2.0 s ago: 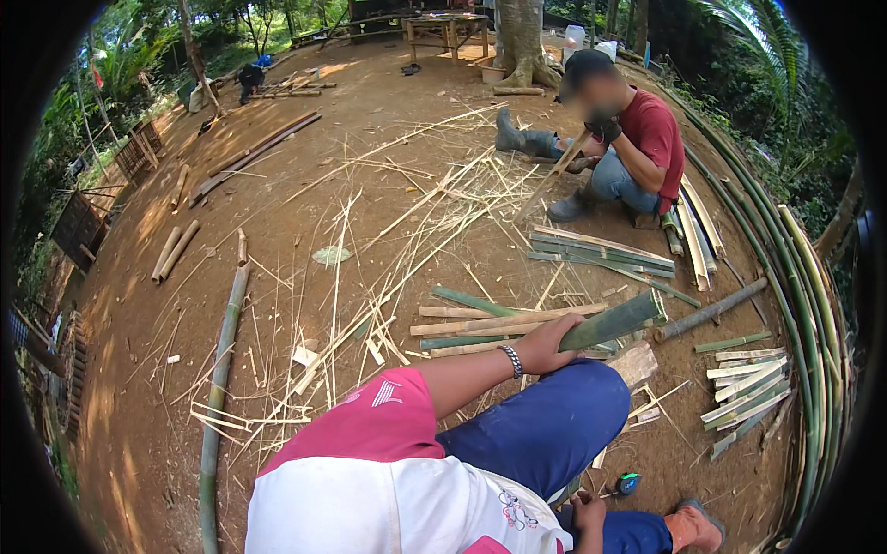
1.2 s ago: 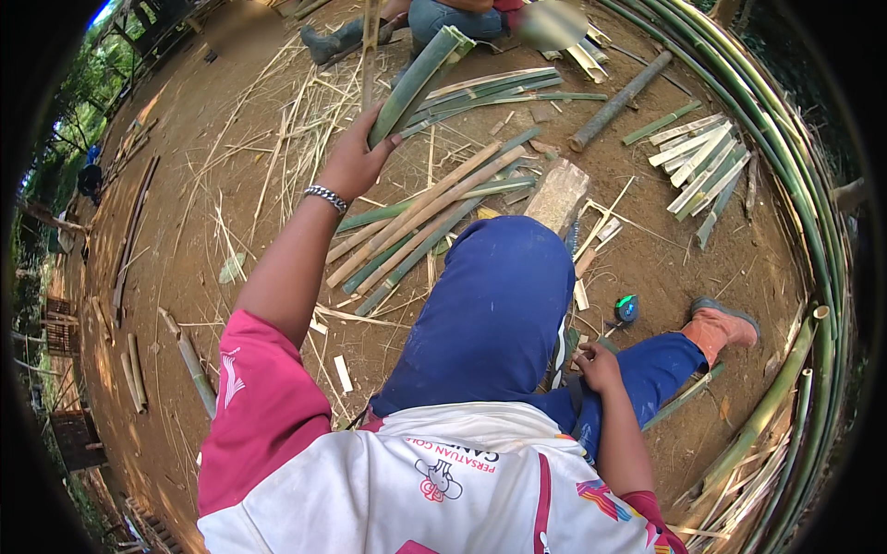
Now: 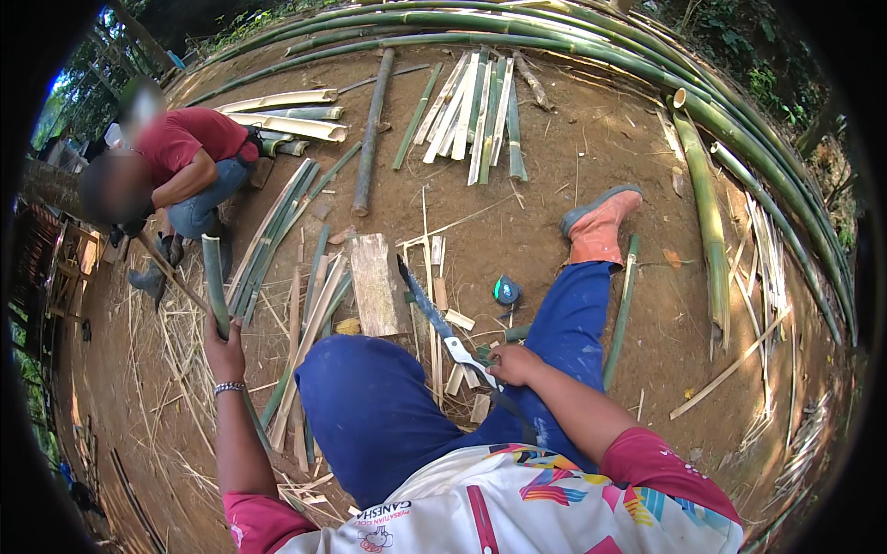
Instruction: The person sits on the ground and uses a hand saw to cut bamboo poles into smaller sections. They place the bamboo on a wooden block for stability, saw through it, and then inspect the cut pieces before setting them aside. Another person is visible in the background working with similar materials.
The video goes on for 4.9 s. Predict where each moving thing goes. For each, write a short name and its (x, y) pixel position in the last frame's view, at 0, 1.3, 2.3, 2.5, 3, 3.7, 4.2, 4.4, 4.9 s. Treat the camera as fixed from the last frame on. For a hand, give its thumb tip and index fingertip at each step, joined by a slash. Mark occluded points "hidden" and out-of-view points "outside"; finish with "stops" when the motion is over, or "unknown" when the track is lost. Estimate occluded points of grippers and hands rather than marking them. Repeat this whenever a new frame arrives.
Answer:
wide split bamboo slat: (222, 307) (188, 289) (258, 271) (263, 273) (302, 264) (296, 256) stops
long green bamboo slat: (514, 136) (514, 136) (514, 136) (514, 136) (514, 136) (514, 136) (519, 148) (528, 173) (529, 199)
bunch of split bamboo slats: (489, 122) (489, 122) (489, 122) (489, 122) (490, 128) (480, 130) (492, 135) (495, 164) (492, 184)
left hand: (234, 321)/(213, 305) (162, 287)/(178, 265) (280, 254)/(294, 254) (267, 257)/(286, 258) (248, 251)/(266, 248) (253, 239)/(268, 234) unknown
right hand: (488, 372)/(491, 360) (495, 365)/(498, 350) (489, 331)/(491, 319) (486, 238)/(490, 238) (494, 155)/(496, 162) (474, 148)/(476, 147) (483, 166)/(489, 165) (488, 212)/(495, 209) (481, 234)/(490, 230)

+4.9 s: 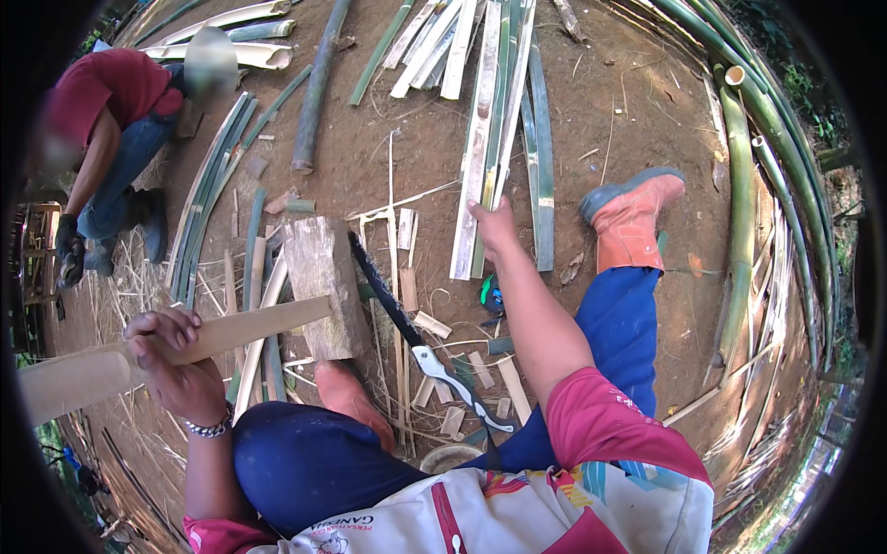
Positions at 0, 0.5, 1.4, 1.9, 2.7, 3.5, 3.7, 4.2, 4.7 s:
wide split bamboo slat: (183, 346) (184, 341) (138, 455) (114, 520) (60, 432) (213, 436) (221, 439) (207, 427) (133, 388)
long green bamboo slat: (542, 163) (546, 143) (552, 150) (580, 163) (527, 18) (436, 328) (438, 329) (250, 361) (139, 335)
bunch of split bamboo slats: (492, 136) (477, 146) stops
left hand: (134, 346)/(154, 320) (140, 336)/(161, 310) (112, 458)/(123, 423) (111, 528)/(112, 479) (127, 484)/(159, 434) (103, 416)/(159, 360) (108, 426)/(174, 358) (92, 402)/(174, 358) (94, 412)/(176, 351)
right hand: (470, 205)/(482, 196) (543, 224)/(563, 210) (548, 215)/(538, 209) (538, 312)/(560, 284) (511, 387)/(560, 349) (460, 438)/(435, 422) (460, 442)/(433, 427) (383, 488)/(386, 458) (382, 479)/(373, 457)

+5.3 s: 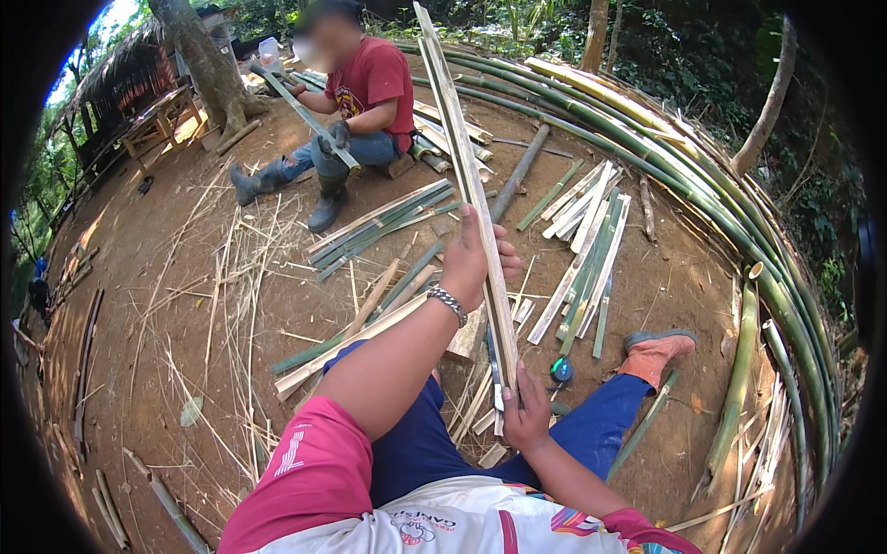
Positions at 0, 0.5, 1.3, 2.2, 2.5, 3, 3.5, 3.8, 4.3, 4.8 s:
wide split bamboo slat: (471, 222) (475, 253) (473, 272) (495, 280) (498, 282) (505, 244) (504, 203) (525, 212) (581, 234) (641, 265)
long green bamboo slat: (478, 208) (483, 247) (483, 272) (503, 278) (507, 278) (520, 227) (522, 176) (553, 153) (641, 174) (716, 226)
left hand: (464, 204)/(500, 235) (494, 219)/(490, 227) (496, 203)/(492, 209) (530, 221)/(517, 217) (534, 229)/(521, 224) (543, 249)/(527, 243) (537, 261)/(524, 258) (544, 279)/(532, 275) (563, 318)/(559, 301) (556, 338)/(559, 314)
right hand: (507, 393)/(520, 363) (511, 383)/(520, 351) (515, 378)/(507, 375) (510, 378)/(499, 377) (507, 380)/(500, 378) (504, 382)/(498, 378) (498, 385)/(493, 380) (511, 377)/(511, 371) (600, 291)/(636, 227) (654, 242)/(674, 225)

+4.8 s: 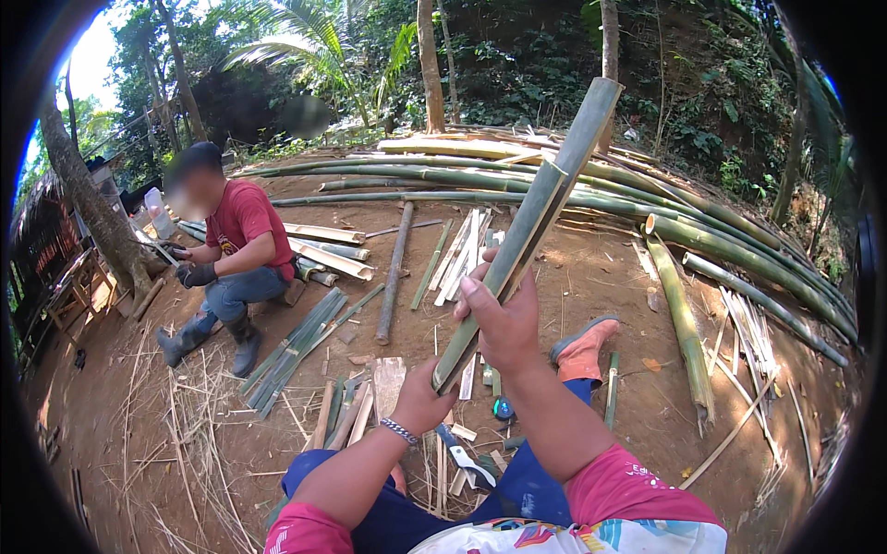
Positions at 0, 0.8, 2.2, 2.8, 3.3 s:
wide split bamboo slat: (485, 298) (502, 304) (375, 309) (302, 338) (362, 442)
long green bamboo slat: (538, 229) (564, 227) (364, 245) (311, 322) (385, 406)
left hand: (456, 387)/(449, 367) (457, 386)/(449, 370) (405, 333)/(397, 329) (309, 364)/(301, 359) (359, 457)/(352, 451)
right hand: (464, 282)/(484, 256) (497, 292)/(509, 273) (454, 325)/(487, 270) (471, 436)/(478, 419) (488, 488)/(489, 471)

